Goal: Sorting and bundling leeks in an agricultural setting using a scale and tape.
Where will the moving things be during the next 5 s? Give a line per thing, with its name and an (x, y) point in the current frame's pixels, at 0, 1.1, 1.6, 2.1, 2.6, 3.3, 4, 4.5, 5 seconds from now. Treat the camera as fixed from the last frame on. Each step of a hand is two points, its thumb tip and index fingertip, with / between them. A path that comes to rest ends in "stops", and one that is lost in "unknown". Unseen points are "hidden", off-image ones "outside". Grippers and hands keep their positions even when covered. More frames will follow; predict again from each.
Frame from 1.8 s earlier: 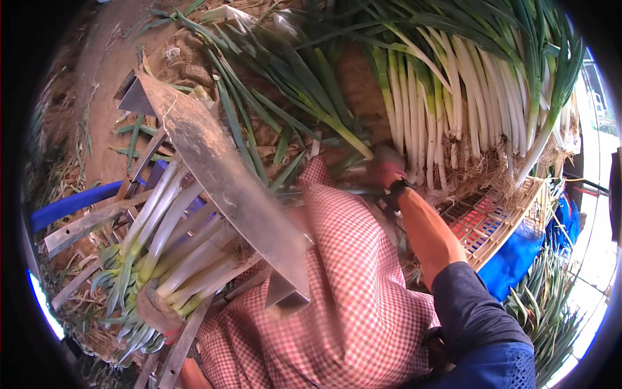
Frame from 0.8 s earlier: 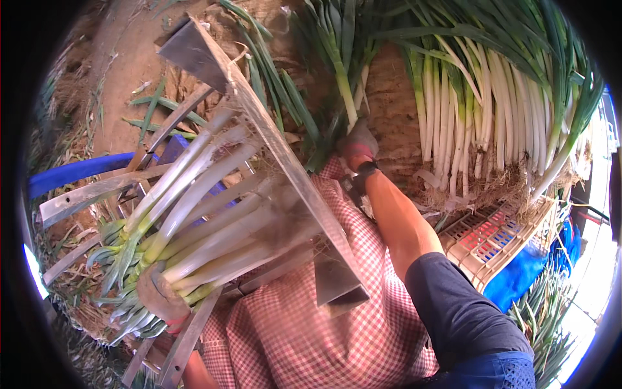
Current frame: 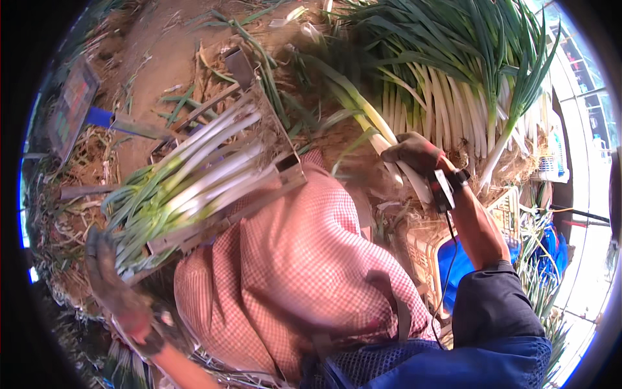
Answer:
bunch of leeks: (371, 122) (452, 190) (416, 195) (161, 122) (184, 204) (186, 191) hidden hidden hidden
bunch of leeks: hidden hidden hidden hidden hidden (394, 100) (394, 110) (381, 107) (383, 101)
left hand: (113, 250)/(112, 224) (353, 196)/(324, 183) (421, 183)/(427, 182) (44, 251)/(54, 176) (157, 238)/(164, 228) (159, 187)/(150, 178) (154, 195)/(145, 187) stops
right hand: (389, 159)/(390, 156) (484, 241)/(469, 229) (452, 319)/(442, 267) (339, 220)/(298, 157) (256, 142)/(247, 134) (397, 138)/(405, 137) (379, 156)/(391, 153) (362, 144)/(377, 143) (373, 140)/(381, 141)

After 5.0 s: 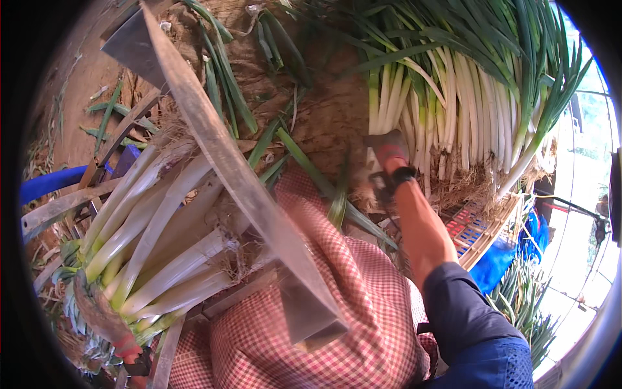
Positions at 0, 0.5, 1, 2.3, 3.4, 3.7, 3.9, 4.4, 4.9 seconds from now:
bunch of leeks: (387, 83) (408, 70) (535, 65) hidden (74, 252) (81, 259) (87, 261) hidden hidden
bunch of leeks: hidden hidden hidden hidden hidden hidden hidden outside (419, 104)
left hand: (91, 286)/(78, 273) (98, 284)/(84, 270) (77, 330)/(63, 296) unknown
right hand: (372, 137)/(380, 136) (401, 135)/(401, 125) (531, 264)/(516, 246) unknown

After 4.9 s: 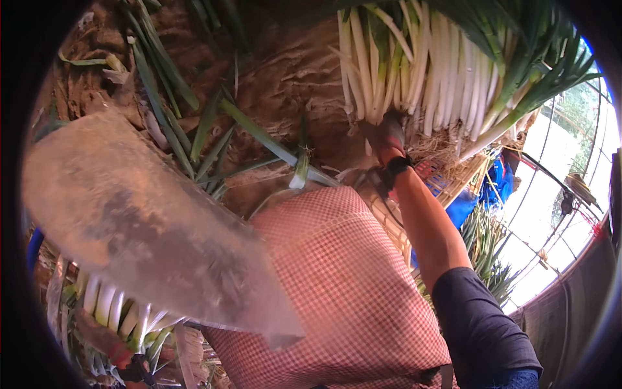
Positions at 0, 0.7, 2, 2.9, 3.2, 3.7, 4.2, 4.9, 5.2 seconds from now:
bunch of leeks: (384, 60) (375, 57) (398, 77) (415, 299) (407, 296) (420, 300) (432, 326) (433, 320) outside
torn leek leaf: hidden hidden hidden (334, 230) (335, 246) hidden hidden hidden hidden
left hand: (85, 312)/(78, 301) (86, 316)/(79, 306) (82, 291)/(76, 284) (395, 299)/(362, 273) (384, 275)/(369, 282) unknown
right hand: (361, 123)/(378, 121) (349, 89)/(371, 84) (398, 117)/(391, 117) (429, 382)/(430, 366) (423, 371)/(426, 350) (428, 357)/(421, 341) (444, 372)/(437, 366) (465, 349)/(452, 352) outside

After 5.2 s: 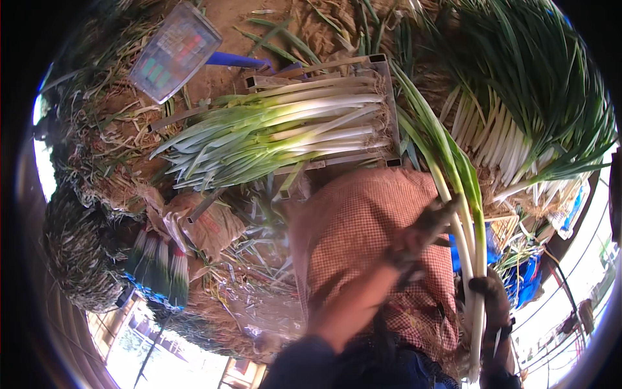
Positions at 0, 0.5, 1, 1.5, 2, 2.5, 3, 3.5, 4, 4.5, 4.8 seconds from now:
bunch of leeks: (459, 194) (476, 146) (239, 169) (274, 153) (275, 152) (285, 151) hidden hidden hidden hidden hidden
pair of leeks: (533, 173) (533, 173) (533, 173) (533, 173) (533, 173) (533, 173) (533, 173) (525, 175) (530, 177) (529, 187) (481, 166)
left hand: (447, 195)/(442, 199) (422, 90)/(449, 92) (203, 187)/(210, 178) (260, 172)/(266, 167) (261, 173)/(267, 174) (267, 144)/(259, 130) (250, 152)/(244, 138) (302, 214)/(295, 206) (325, 224)/(325, 224) (492, 207)/(488, 198) (485, 187)/(490, 187)
right hand: (477, 285)/(468, 276) (472, 310)/(486, 286) (330, 161)/(317, 148) (340, 126)/(335, 117) (321, 133)/(323, 125) (324, 129)/(329, 123) (399, 168)/(401, 156) (508, 182)/(510, 189) (515, 183)/(516, 185) (506, 223)/(504, 222) (455, 260)/(456, 251)

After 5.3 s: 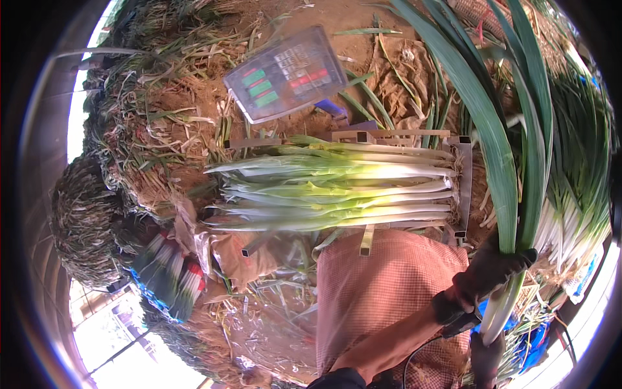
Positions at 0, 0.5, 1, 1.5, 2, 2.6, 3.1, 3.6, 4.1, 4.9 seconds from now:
pair of leeks: (517, 229) (201, 276) (313, 202) (350, 177) (367, 178) (348, 173) (348, 173) hidden hidden hidden
left hand: (528, 254)/(525, 234) (177, 302)/(180, 252) (287, 207)/(294, 203) (343, 178)/(335, 166) (361, 181)/(354, 175) (362, 179)/(354, 173) (330, 180)/(320, 167) (319, 231)/(312, 219) (340, 315)/(336, 314) (352, 324)/(346, 323)
right hand: (477, 336)/(486, 330) (366, 281)/(360, 256) (391, 214)/(391, 202) (409, 204)/(412, 173) (430, 197)/(423, 174) (383, 172)/(384, 157) (386, 174)/(385, 158) (439, 251)/(439, 254) (411, 289)/(410, 291) (399, 176)/(395, 171)

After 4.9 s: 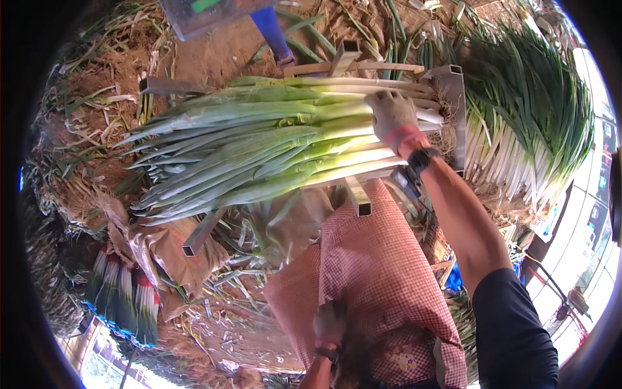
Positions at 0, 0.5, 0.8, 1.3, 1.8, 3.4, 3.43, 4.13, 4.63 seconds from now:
single leek: (316, 112) (342, 104) (502, 142) (576, 186) hidden (465, 141) stops
thin leek: hidden hidden hidden hidden hidden (523, 157) (523, 157) (479, 152) hidden
left hand: (343, 305)/(334, 305) (337, 304)/(331, 303) (320, 267)/(316, 266) (311, 240)/(305, 237) (296, 161)/(289, 149) (276, 230)/(259, 219) (286, 236)/(271, 226) (361, 260)/(350, 254) (503, 186)/(492, 190)
right hand: (380, 109)/(373, 104) (421, 110)/(422, 89) (541, 171)/(548, 157) (556, 238)/(557, 233) (452, 159)/(453, 150) (513, 180)/(518, 173) (517, 180)/(523, 173) (512, 177)/(512, 179) (529, 227)/(523, 226)

